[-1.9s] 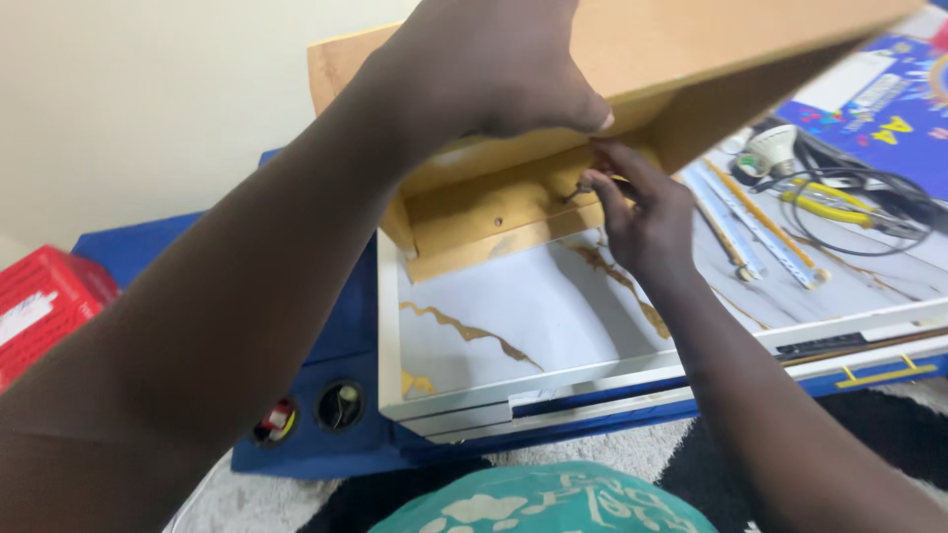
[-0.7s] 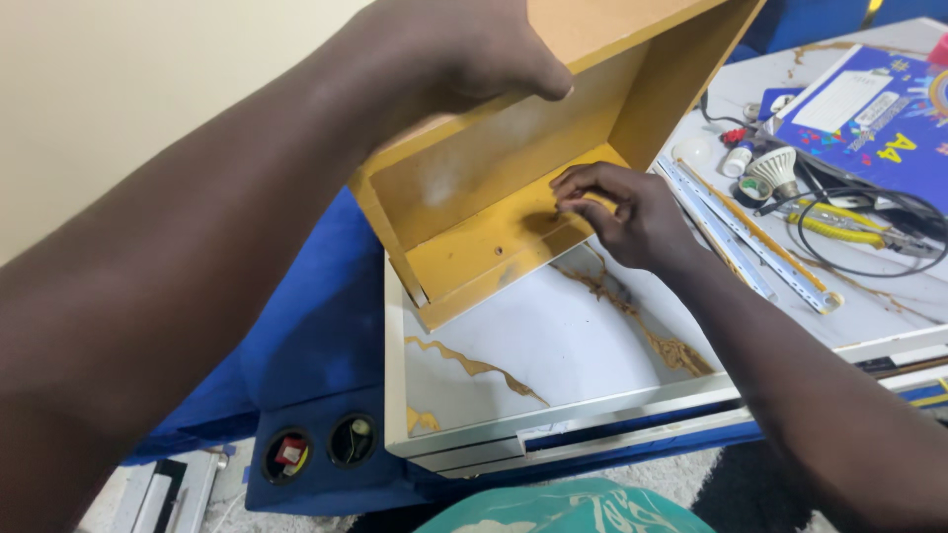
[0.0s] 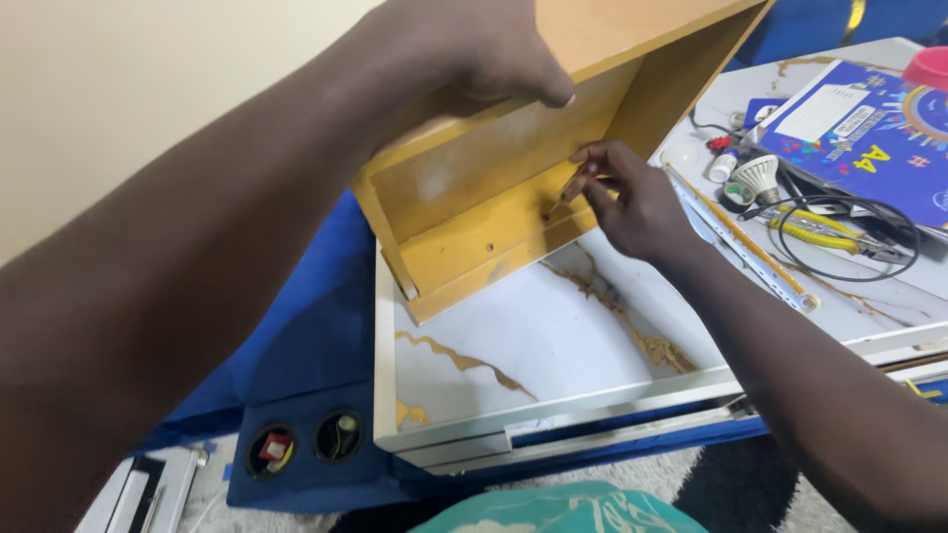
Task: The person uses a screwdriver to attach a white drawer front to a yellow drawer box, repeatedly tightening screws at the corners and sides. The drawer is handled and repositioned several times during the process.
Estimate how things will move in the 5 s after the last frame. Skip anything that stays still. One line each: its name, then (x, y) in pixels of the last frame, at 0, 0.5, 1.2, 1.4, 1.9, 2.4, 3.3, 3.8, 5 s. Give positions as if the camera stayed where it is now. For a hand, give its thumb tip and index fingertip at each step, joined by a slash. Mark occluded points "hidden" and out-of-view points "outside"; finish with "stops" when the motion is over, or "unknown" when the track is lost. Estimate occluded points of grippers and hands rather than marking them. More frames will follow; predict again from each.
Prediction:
yellow wooden drawer with white front: (536, 130) (543, 143) (567, 156) (560, 153) (539, 164) (522, 152) (487, 142) (487, 150) (474, 158)
red-handled screwdriver: (573, 188) (567, 194) (574, 218) (565, 210) (560, 210) (553, 203) (533, 199) hidden (525, 207)
left hand: (559, 100)/(515, 61) (577, 121)/(538, 62) (580, 195)/(566, 91) (574, 180)/(559, 98) (575, 156)/(542, 85) (564, 133)/(527, 57) (504, 78)/(500, 82) (492, 74)/(492, 87) (423, 80)/(419, 71)
right hand: (578, 178)/(577, 151) (566, 179)/(596, 167) (548, 196)/(546, 185) (552, 201)/(554, 211) (556, 209)/(568, 190) (551, 204)/(546, 174) (510, 142)/(520, 157) (538, 129)/(536, 174) (518, 126)/(542, 145)

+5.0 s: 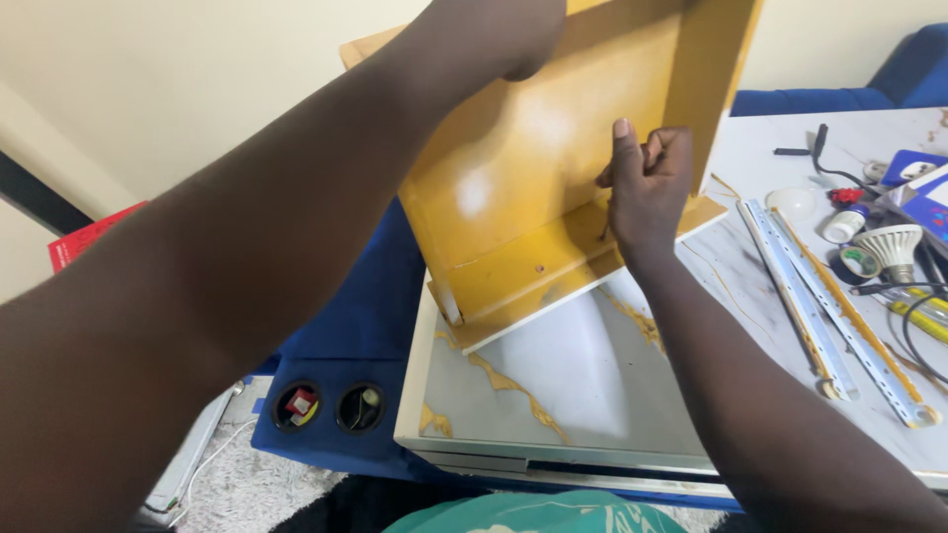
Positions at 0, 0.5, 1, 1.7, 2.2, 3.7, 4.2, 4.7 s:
yellow wooden drawer with white front: (563, 148) (551, 157) (585, 150) (548, 197) (544, 244) (549, 260) (546, 259) (538, 228)
red-handled screwdriver: (610, 215) hidden hidden (640, 372) (646, 383) (668, 424) (696, 430) (671, 409)
left hand: (527, 52)/(524, 41) (538, 46)/(537, 42) (570, 31)/(566, 28) (489, 69)/(512, 47) (471, 167)/(473, 142) (644, 332)/(634, 317) (629, 340)/(624, 309) (635, 360)/(620, 331)
right hand: (624, 123)/(647, 149) (602, 124)/(596, 152) (626, 147)/(600, 177) (652, 298)/(633, 293) (666, 315)/(661, 320) (675, 329)/(653, 346) (687, 310)/(653, 337) (672, 291)/(638, 318)

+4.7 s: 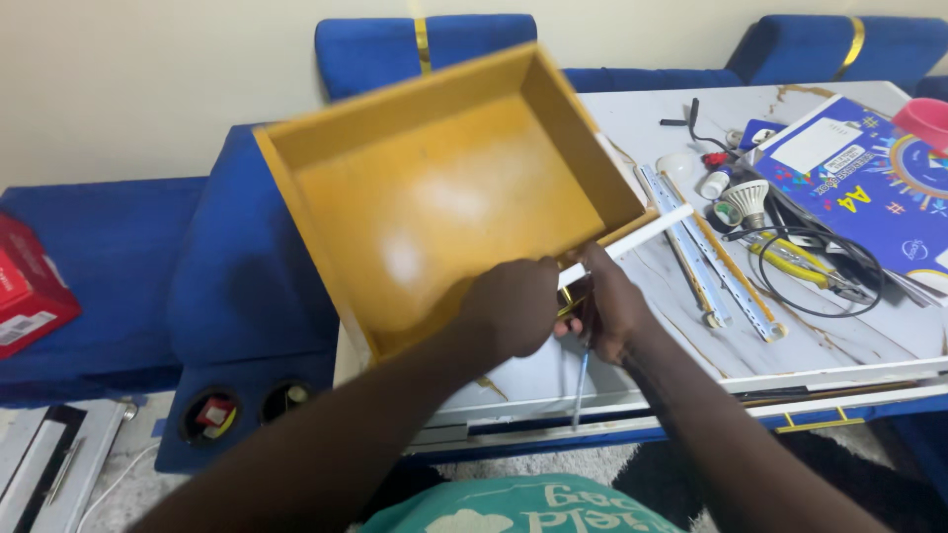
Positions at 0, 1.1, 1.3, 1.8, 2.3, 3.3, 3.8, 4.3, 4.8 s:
yellow wooden drawer with white front: (452, 207) (476, 142) (464, 137) (479, 136) (479, 150) stops
red-handled screwdriver: (585, 355) (535, 359) (567, 369) (573, 216) (552, 207) (519, 218) (519, 212) (527, 213) (529, 211)
left hand: (551, 317)/(536, 294) (461, 283)/(455, 257) (450, 262)/(454, 239) stops
right hand: (575, 252)/(550, 280) (522, 277)/(521, 290) (538, 287)/(532, 302) (609, 167)/(614, 181) (551, 185)/(576, 169) (509, 217)/(512, 199) (509, 205)/(522, 178) (545, 201)/(553, 177) (547, 203)/(554, 174)

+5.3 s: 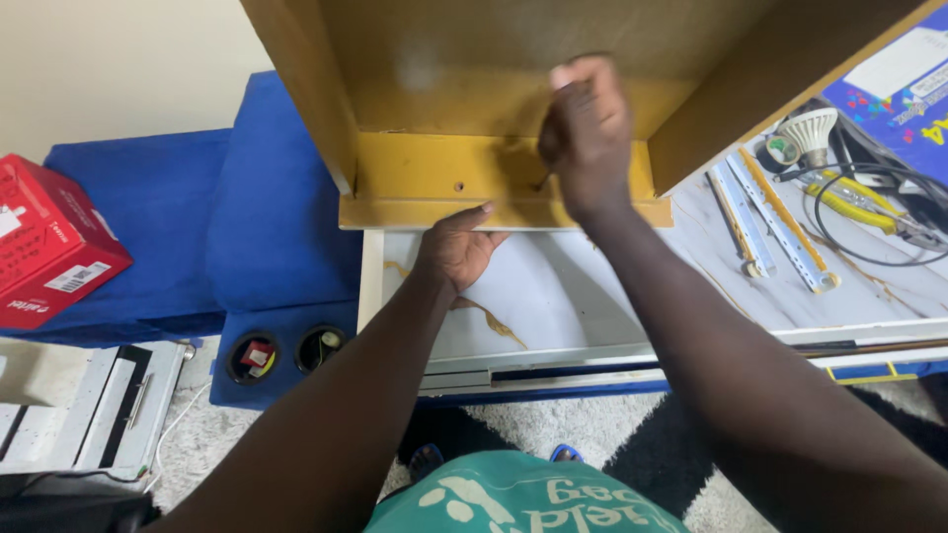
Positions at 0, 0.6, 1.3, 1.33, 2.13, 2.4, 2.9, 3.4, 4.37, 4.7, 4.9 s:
yellow wooden drawer with white front: (518, 77) (522, 76) (530, 67) (531, 67) (525, 65) (526, 68) (521, 63) (526, 66) (531, 67) (517, 51) (512, 62)
red-handled screwdriver: (554, 163) (560, 154) (577, 142) (577, 144) (576, 144) (572, 140) (559, 147) (562, 146) (560, 149) (566, 140) (558, 132)
right hand: (567, 75)/(567, 90) (577, 60)/(575, 81) (571, 141)/(578, 97) (573, 144)/(576, 102) (576, 139)/(575, 119) (580, 106)/(585, 92) (581, 37)/(570, 73) (589, 32)/(582, 67) (561, 110)/(596, 104) (590, 134)/(571, 126) (572, 122)/(549, 104)

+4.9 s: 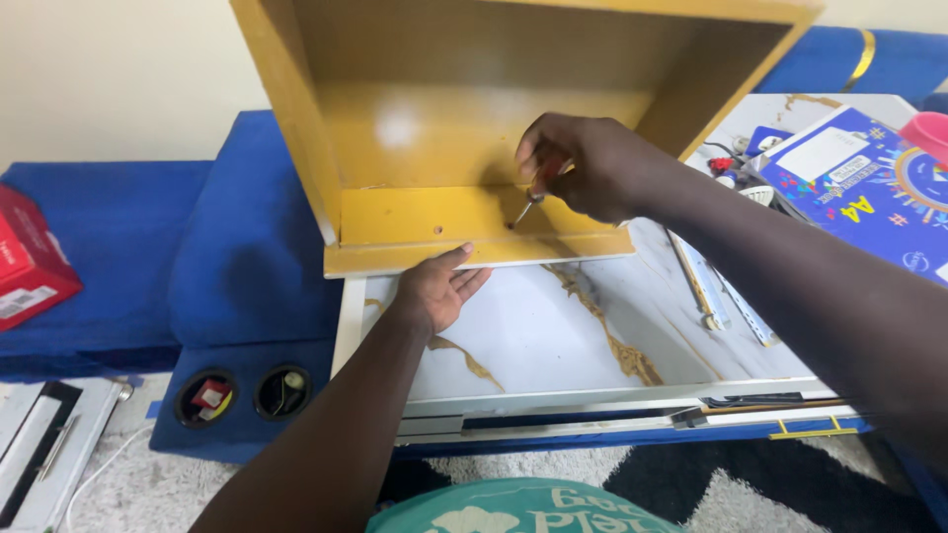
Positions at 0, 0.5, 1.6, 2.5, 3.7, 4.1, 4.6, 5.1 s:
yellow wooden drawer with white front: (496, 126) (480, 128) (508, 124) (504, 127) (452, 132) (467, 139) (471, 147) (456, 153)
red-handled screwdriver: (538, 190) (510, 163) (550, 199) (549, 200) (526, 197) (539, 186) (553, 190) (552, 192)
right hand: (550, 182)/(530, 165) (494, 161)/(519, 147) (546, 185)/(567, 208) (570, 200)/(552, 197) (569, 108)/(555, 167) (541, 115)/(544, 135) (549, 190)/(542, 167) (514, 137)/(517, 184)

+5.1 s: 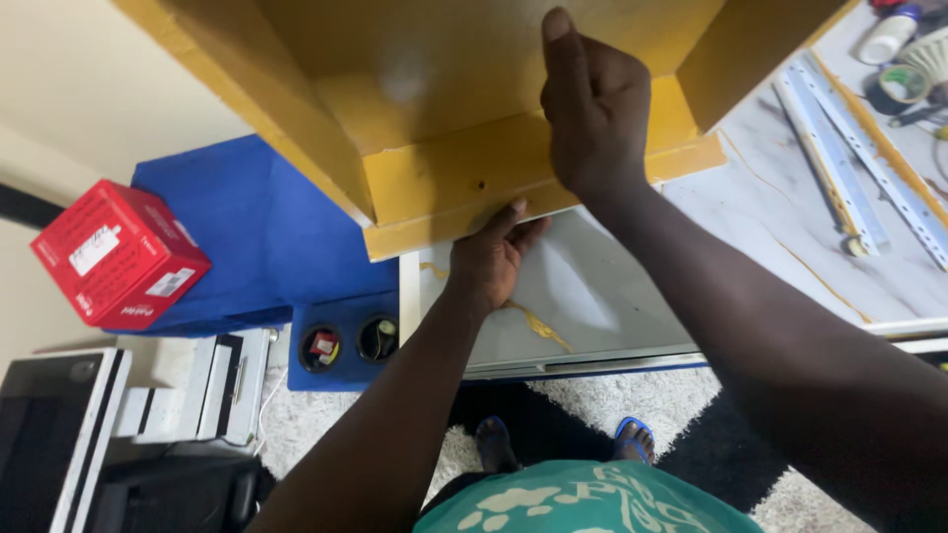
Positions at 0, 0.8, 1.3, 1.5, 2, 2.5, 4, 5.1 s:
yellow wooden drawer with white front: (489, 74) (501, 78) (500, 83) (493, 84) (493, 88) (492, 90) (550, 97) (580, 131)
red-handled screwdriver: (609, 118) (610, 118) (612, 118) (598, 114) (597, 100) (592, 106) (605, 307) (625, 303)
left hand: (518, 206)/(507, 187) (525, 207)/(515, 187) (522, 208)/(513, 188) (523, 208)/(513, 189) (523, 207)/(515, 187) (523, 209)/(513, 190) (519, 185)/(537, 181) (695, 193)/(633, 194)
right hand: (551, 48)/(562, 113) (607, 106)/(623, 74) (608, 117)/(596, 92) (599, 93)/(582, 61) (614, 78)/(627, 47) (606, 84)/(607, 38) (597, 227)/(594, 231) (686, 208)/(672, 230)

